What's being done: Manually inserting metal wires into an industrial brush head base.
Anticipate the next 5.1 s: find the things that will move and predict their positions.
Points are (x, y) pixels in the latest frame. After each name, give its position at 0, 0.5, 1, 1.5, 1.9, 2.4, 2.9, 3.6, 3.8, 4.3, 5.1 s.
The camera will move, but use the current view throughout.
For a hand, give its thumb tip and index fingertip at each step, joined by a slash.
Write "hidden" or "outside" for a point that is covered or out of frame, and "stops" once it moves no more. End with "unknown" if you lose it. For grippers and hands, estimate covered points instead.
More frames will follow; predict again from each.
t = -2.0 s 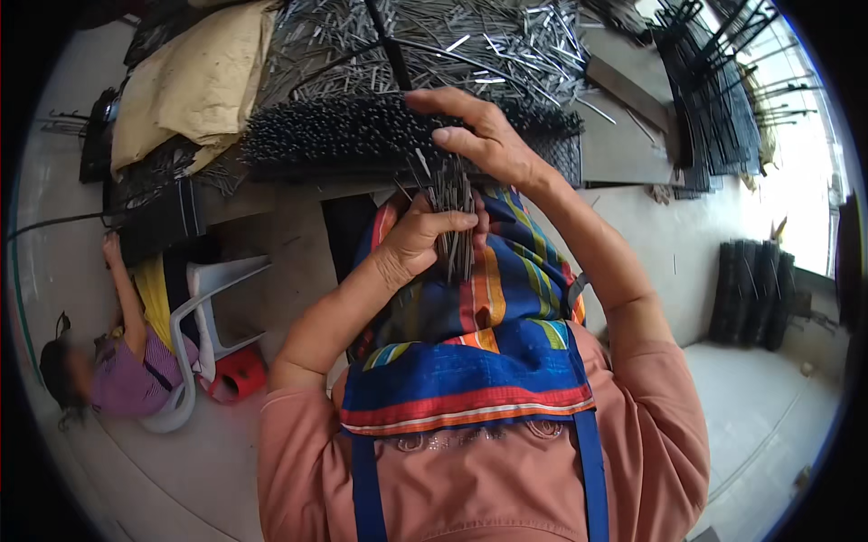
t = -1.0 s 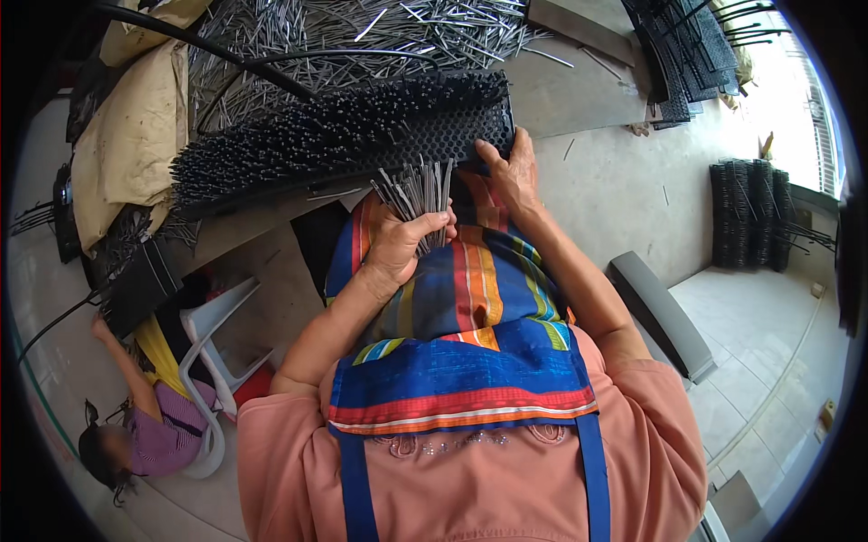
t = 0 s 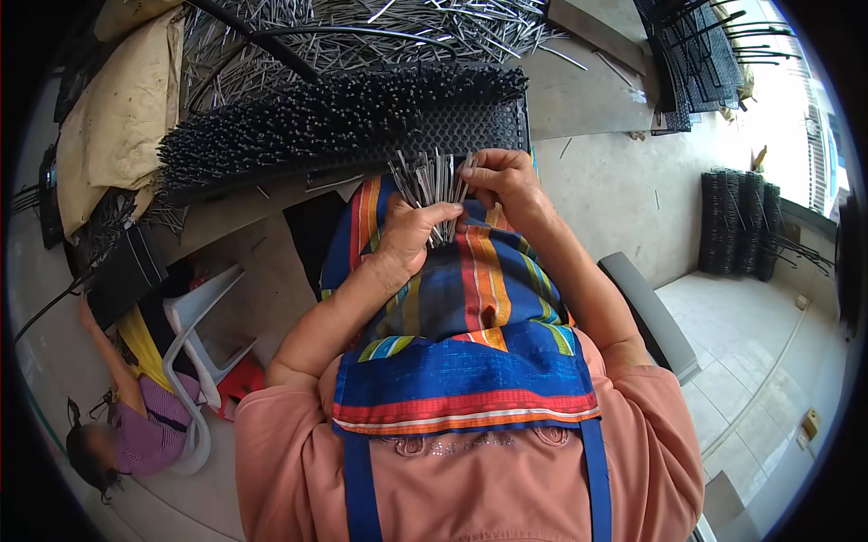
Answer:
bundle of metal wires: (433, 190) (426, 190) (434, 181) (437, 180) (434, 181) (443, 181) stops
thin metal wire: (465, 176) (512, 129) hidden hidden hidden hidden hidden hidden hidden hidden hidden
thin metal wire: hidden hidden hidden hidden (488, 175) (516, 96) (515, 105) hidden hidden hidden hidden
left hand: (458, 208)/(459, 184) (451, 205)/(449, 190) (460, 201)/(457, 185) (461, 195)/(458, 181) (460, 192)/(455, 174) (469, 197)/(468, 186) (470, 196)/(470, 182) (470, 200)/(467, 187) stops
right hand: (461, 172)/(462, 177) (513, 123)/(511, 124) (489, 99)/(490, 93) (484, 110)/(486, 107) (489, 154)/(494, 158) (506, 96)/(510, 93) (507, 99)/(511, 97) (532, 85)/(537, 89) (519, 93)/(524, 94) (507, 97)/(514, 91) (519, 100)/(523, 99)

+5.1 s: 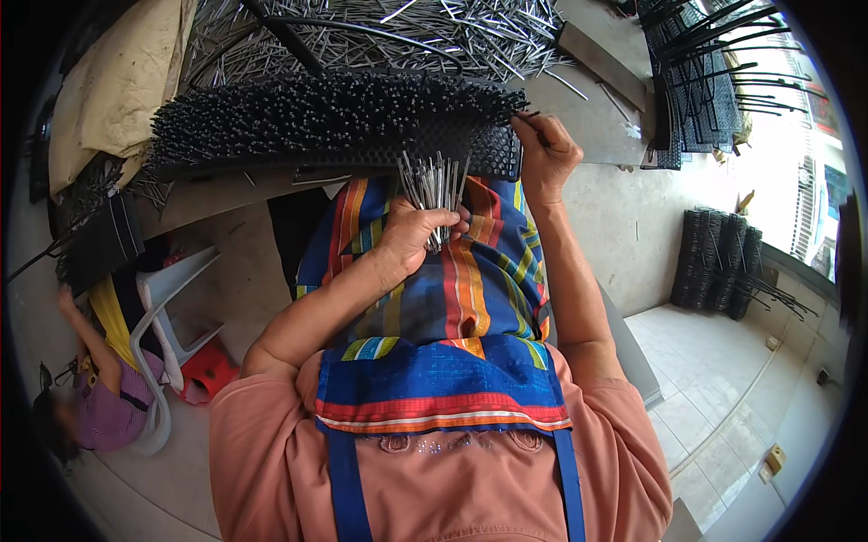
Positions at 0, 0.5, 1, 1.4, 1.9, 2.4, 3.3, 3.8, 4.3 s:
bundle of metal wires: (435, 194) (437, 192) (436, 192) (431, 192) (430, 196) (430, 194) (428, 195) (429, 204) (409, 193)
thin metal wire: hidden hidden (476, 191) (540, 129) (530, 123) (529, 123) hidden hidden hidden
left hand: (456, 217)/(459, 200) (457, 215)/(461, 197) (464, 216)/(465, 197) (452, 212)/(454, 202) (450, 216)/(449, 205) (451, 214)/(454, 202) (447, 220)/(454, 204) (451, 230)/(457, 206) (432, 211)/(432, 197)
right hand: (518, 121)/(523, 121) (520, 116)/(522, 112) (476, 186)/(479, 193) (546, 127)/(549, 125) (524, 122)/(527, 117) (533, 128)/(537, 121) (505, 144)/(518, 115) (464, 176)/(460, 183) (473, 119)/(475, 113)

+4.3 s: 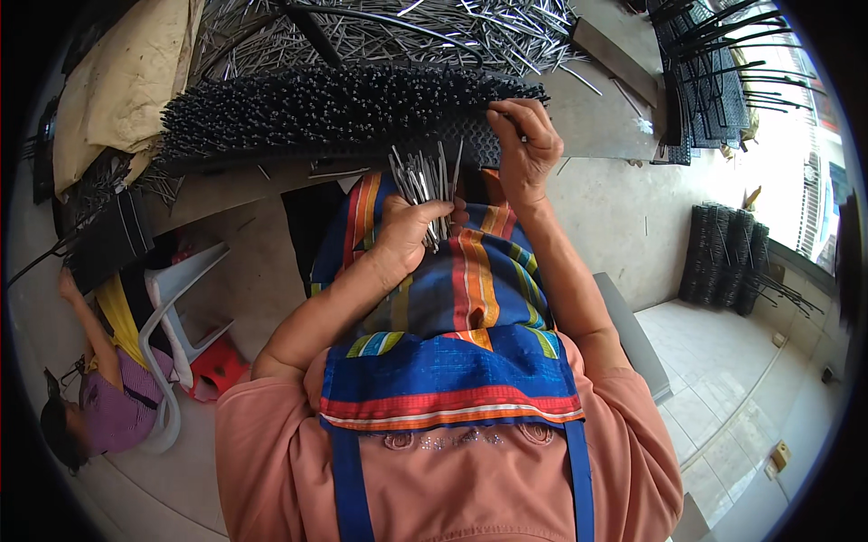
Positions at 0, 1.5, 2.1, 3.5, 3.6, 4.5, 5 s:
right hand: (494, 114)/(496, 107) (511, 123)/(512, 120) (503, 108)/(505, 101) (463, 116)/(463, 107) (462, 115)/(464, 107) (480, 120)/(482, 111) (474, 160)/(477, 156)

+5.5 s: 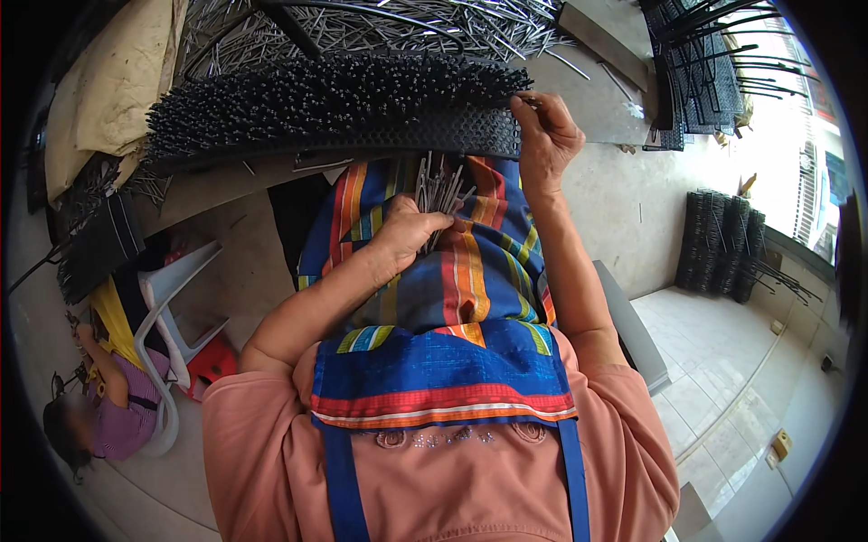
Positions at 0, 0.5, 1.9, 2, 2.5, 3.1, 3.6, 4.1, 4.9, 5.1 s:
bundle of metal wires: (438, 196) (435, 178) (439, 175) (438, 175) (441, 177) (440, 173) (447, 163) (433, 175) (447, 173) (452, 171)
left hand: (451, 216)/(459, 206) (459, 190)/(463, 186) (460, 190)/(464, 176) (458, 189)/(462, 178) (461, 190)/(465, 184) (463, 186)/(467, 175) (473, 180)/(478, 164) (455, 185)/(457, 174) (469, 187)/(474, 174) (476, 186)/(482, 173)
right hand: (518, 102)/(521, 99) (499, 101)/(504, 95) (533, 102)/(532, 97) (529, 105)/(526, 98) (527, 109)/(525, 101) (518, 102)/(520, 96) (503, 122)/(506, 113) (552, 102)/(553, 100) (535, 119)/(525, 86) (532, 123)/(517, 85)

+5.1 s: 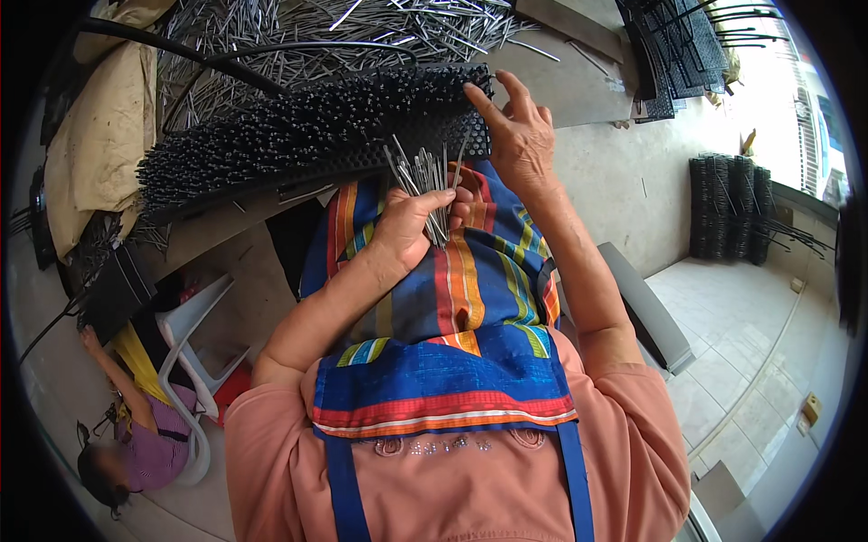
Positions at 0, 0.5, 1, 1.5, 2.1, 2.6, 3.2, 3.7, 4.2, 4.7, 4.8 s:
bundle of metal wires: (426, 182) (428, 187) (416, 195) (418, 195) (402, 192) (402, 188) (392, 193) (380, 195) stops
thin metal wire: hidden (498, 138) (494, 104) hidden hidden hidden hidden hidden hidden hidden hidden
thin metal wire: hidden hidden hidden hidden hidden hidden (422, 191) (431, 111) hidden hidden hidden
left hand: (452, 193)/(457, 179) (456, 202)/(464, 186) (439, 212)/(445, 200) (441, 208)/(445, 191) (427, 201)/(428, 189) (428, 198)/(429, 183) (416, 190)/(422, 181) (404, 197)/(408, 187) (403, 201)/(406, 189) (408, 203)/(410, 195) (408, 203)/(410, 194)
right hand: (501, 119)/(477, 83) (508, 120)/(510, 116) (511, 95)/(515, 85) (450, 173)/(450, 168) (454, 114)/(452, 107) (447, 126)/(450, 118) (421, 157)/(424, 159) (427, 112)/(425, 106) (423, 122)/(419, 114) (420, 140)/(417, 131) (417, 127)/(415, 117)

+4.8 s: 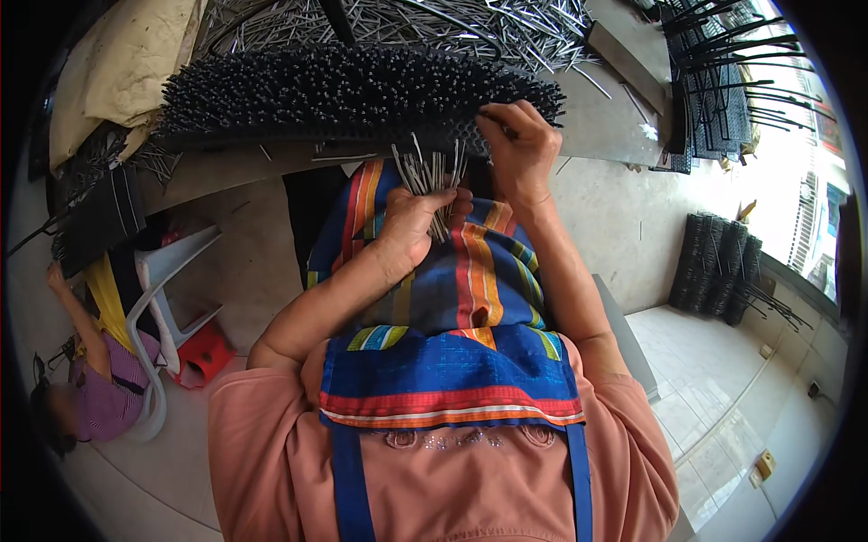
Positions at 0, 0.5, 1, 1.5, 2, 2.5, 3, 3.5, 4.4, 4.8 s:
thin metal wire: hidden hidden (476, 179) (498, 124) (499, 120) hidden hidden hidden hidden hidden
right hand: (487, 122)/(490, 112) (487, 105)/(484, 94) (486, 152)/(488, 158) (484, 121)/(487, 113) (484, 117)/(485, 109) (477, 118)/(482, 107) (481, 152)/(481, 157) (510, 131)/(509, 128) (468, 175)/(472, 179) (532, 128)/(533, 126)

